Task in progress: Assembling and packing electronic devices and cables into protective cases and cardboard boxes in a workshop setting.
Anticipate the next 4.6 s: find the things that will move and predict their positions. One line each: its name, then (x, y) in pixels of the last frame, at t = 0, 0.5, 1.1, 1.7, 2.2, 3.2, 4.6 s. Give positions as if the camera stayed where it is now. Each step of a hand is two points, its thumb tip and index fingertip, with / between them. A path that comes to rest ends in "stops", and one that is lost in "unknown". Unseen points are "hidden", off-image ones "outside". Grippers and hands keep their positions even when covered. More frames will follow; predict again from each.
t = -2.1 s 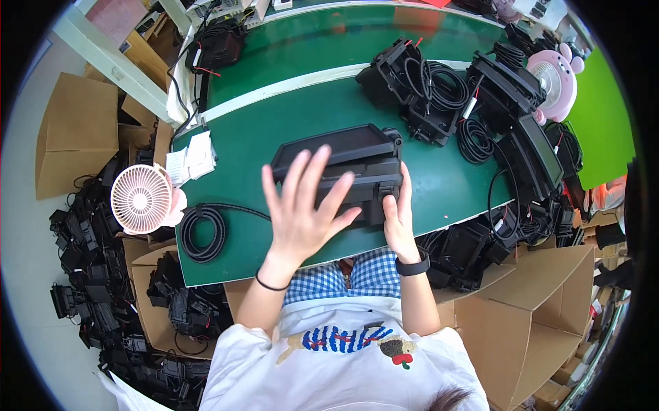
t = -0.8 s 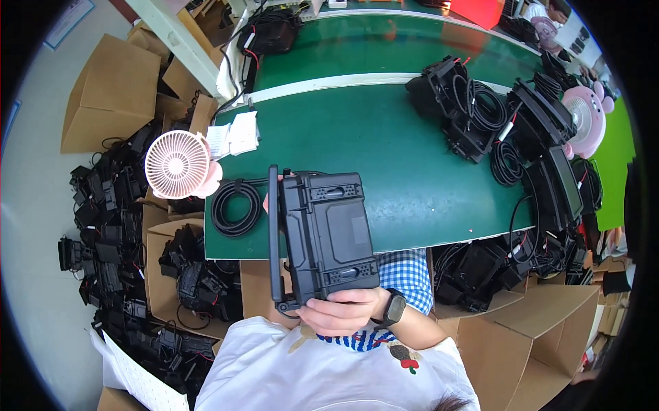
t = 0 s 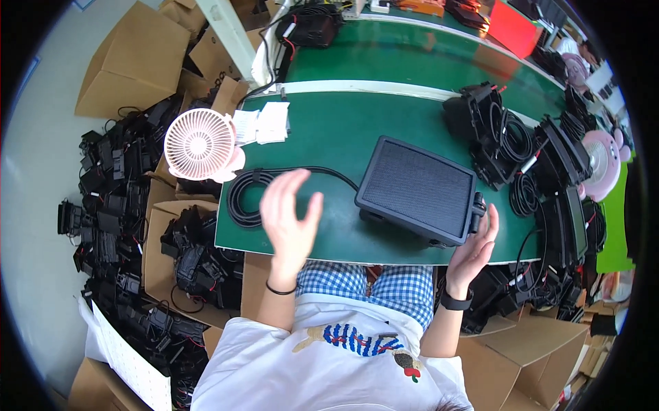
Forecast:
black plastic case with solar panel lid: (419, 192) (413, 190) (415, 188) (422, 178) (422, 178) (428, 180) (579, 333)
coiled black cable: (250, 197) (251, 203) (384, 200) (388, 231) (392, 236) (389, 185) (567, 375)
left hand: (313, 195)/(302, 174) (239, 197)/(218, 190) (415, 251)/(422, 221) (416, 213)/(429, 190) (416, 213)/(425, 197) (377, 138)/(377, 118) (431, 269)/(457, 250)
right hand: (493, 238)/(490, 203) (464, 227)/(480, 194) (448, 232)/(470, 209) (427, 220)/(442, 197) (425, 211)/(437, 210) (406, 226)/(412, 195) (567, 366)/(568, 366)

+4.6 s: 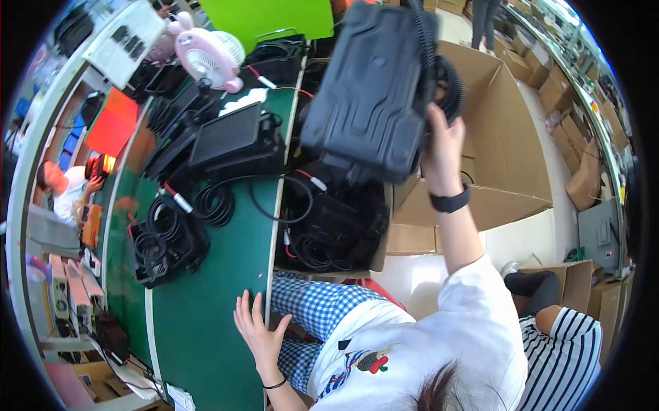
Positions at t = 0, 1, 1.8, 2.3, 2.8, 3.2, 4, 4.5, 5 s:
black plastic case with solar panel lid: (371, 92) (477, 137) (460, 179) (468, 176) hidden hidden hidden hidden hidden
coiled black cable: (443, 87) (503, 144) (482, 177) hidden hidden hidden hidden hidden hidden
black plastic case with solar panel lid: (111, 334) (111, 334) (111, 334) (111, 334) (111, 334) (114, 338) (129, 329) (145, 331) (158, 352)
coiled black cable: hidden hidden hidden hidden hidden (103, 327) (116, 318) (134, 325) (165, 353)
red wire with white fuse holder: (117, 361) (117, 361) (117, 361) (117, 361) (117, 361) (117, 361) (125, 354) (159, 348) (178, 365)
left hand: (279, 316)/(258, 298) (253, 336)/(250, 314) (258, 335)/(255, 315) (269, 324)/(264, 309) (157, 331)/(151, 328) (121, 336)/(113, 345) (132, 308)/(127, 306) (151, 319)/(121, 314) (188, 352)/(175, 349)
right hand: (422, 103)/(425, 96) (491, 139)/(501, 143) (471, 179)/(476, 179) (481, 163)/(483, 162) (414, 95)/(414, 95) (269, 206)/(269, 204) (244, 281)/(245, 282) (260, 295)/(258, 295) (224, 321)/(214, 317)

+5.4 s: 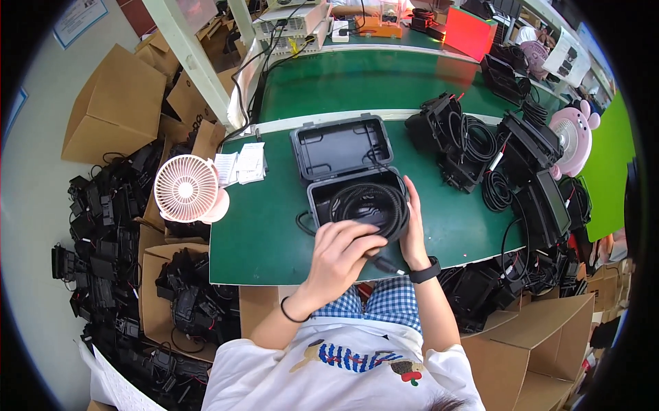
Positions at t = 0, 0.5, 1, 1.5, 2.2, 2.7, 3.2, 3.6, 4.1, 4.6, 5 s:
black plastic case with solar panel lid: (349, 180) (353, 205) (362, 211) (360, 211) (354, 203) (355, 204) (355, 198) (363, 185) (374, 196) (373, 207) (377, 207)
coiled black cable: (368, 213) (265, 202) (271, 215) stops
red wire with white fuse holder: (347, 209) (351, 265) (351, 265) (352, 264) (353, 262) (356, 254) (342, 260) (351, 248) (344, 232) (359, 244) (366, 248)
left hand: (366, 250)/(376, 238) (278, 239)/(281, 224) (334, 290)/(349, 289) (363, 288)/(367, 257) (344, 269)/(342, 259) (330, 236)/(326, 232) (335, 269)/(344, 261) (332, 239)/(329, 234) (330, 220)/(340, 220) (337, 233)/(350, 234) (368, 277)/(357, 243)
right hand: (403, 204)/(406, 180) (401, 240)/(412, 211) (401, 255)/(419, 226) (399, 262)/(417, 231) (394, 184)/(399, 159) (387, 184)/(392, 163) (391, 176)/(396, 147) (391, 161)/(393, 134) (408, 179)/(414, 151) (415, 191)/(428, 156) (417, 195)/(429, 161)

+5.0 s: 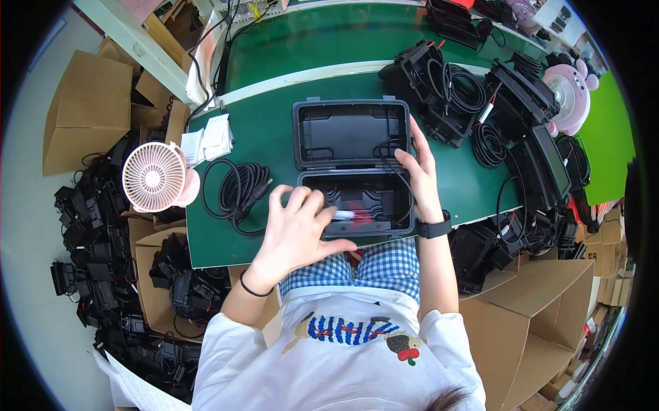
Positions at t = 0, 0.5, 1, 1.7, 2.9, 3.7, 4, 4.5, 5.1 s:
black plastic case with solar panel lid: (353, 169) (357, 166) (358, 165) (360, 165) (350, 170) (350, 168) (351, 165) (350, 163) (347, 151)
red wire with white fuse holder: (344, 215) (340, 191) (340, 191) (340, 191) (340, 191) hidden hidden hidden hidden
left hand: (349, 246)/(333, 211) (365, 238)/(373, 216) (359, 219)/(377, 208) (393, 244)/(414, 216) (391, 234)/(402, 227) (332, 205)/(316, 185) (331, 203)/(313, 185) (330, 201)/(311, 182) (322, 178)/(306, 153)
right hand: (397, 152)/(408, 114) (400, 152)/(408, 122) (401, 153)/(409, 123) (403, 156)/(416, 126) (402, 157)/(401, 143) (398, 155)/(396, 142) (423, 162)/(418, 153) (410, 179)/(400, 161) (390, 161)/(396, 163)

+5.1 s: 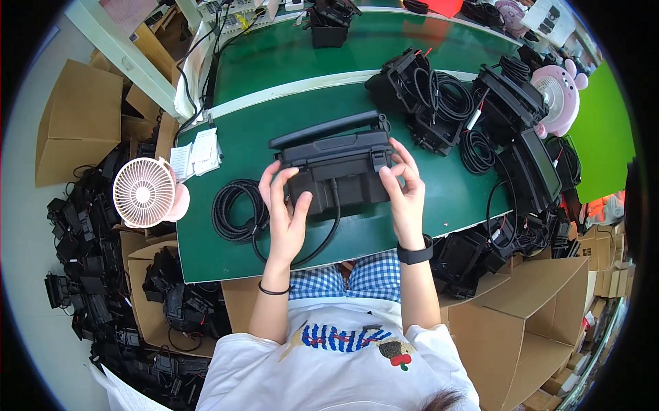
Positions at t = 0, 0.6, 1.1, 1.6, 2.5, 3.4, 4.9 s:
black plastic case with solar panel lid: (334, 164) (333, 162) (329, 156) (330, 157) (329, 158) (331, 157) (276, 240)
left hand: (310, 193)/(293, 168) (305, 188)/(293, 164) (299, 165)/(293, 159) (300, 165)/(291, 167) (299, 163)/(284, 156) (315, 167)/(273, 134) (224, 205)/(239, 181)
right hand: (377, 173)/(384, 175) (377, 150)/(382, 144) (377, 140)/(378, 132) (371, 166)/(378, 135) (376, 139)/(372, 120) (375, 153)/(380, 118) (283, 312)/(260, 303)

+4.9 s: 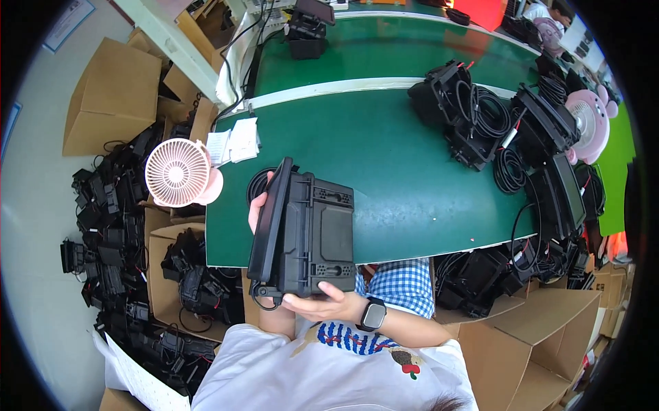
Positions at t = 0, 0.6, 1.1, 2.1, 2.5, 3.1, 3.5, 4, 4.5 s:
black plastic case with solar panel lid: (307, 234) (319, 225) (344, 200) (378, 170) (378, 170) (378, 170) (378, 170) (378, 170) (398, 171)
coiled black cable: (261, 186) (261, 186) (261, 186) (274, 204) (282, 215) (286, 213) (285, 212) (272, 213) (360, 170)
left hand: (260, 193)/(277, 172) (272, 193)/(281, 172) (310, 204)/(303, 179) (312, 235)/(311, 224) (322, 249)/(323, 234) (321, 249)/(325, 235) (322, 244)/(325, 232) (302, 241)/(295, 235) (368, 241)/(357, 219)
right hand: (302, 306)/(282, 294) (322, 291)/(306, 289) (380, 249)/(373, 252) (340, 242)/(338, 222) (337, 250)/(336, 235) (333, 236)/(343, 241) (332, 246)/(339, 236) (365, 215)/(365, 190) (388, 210)/(436, 162)

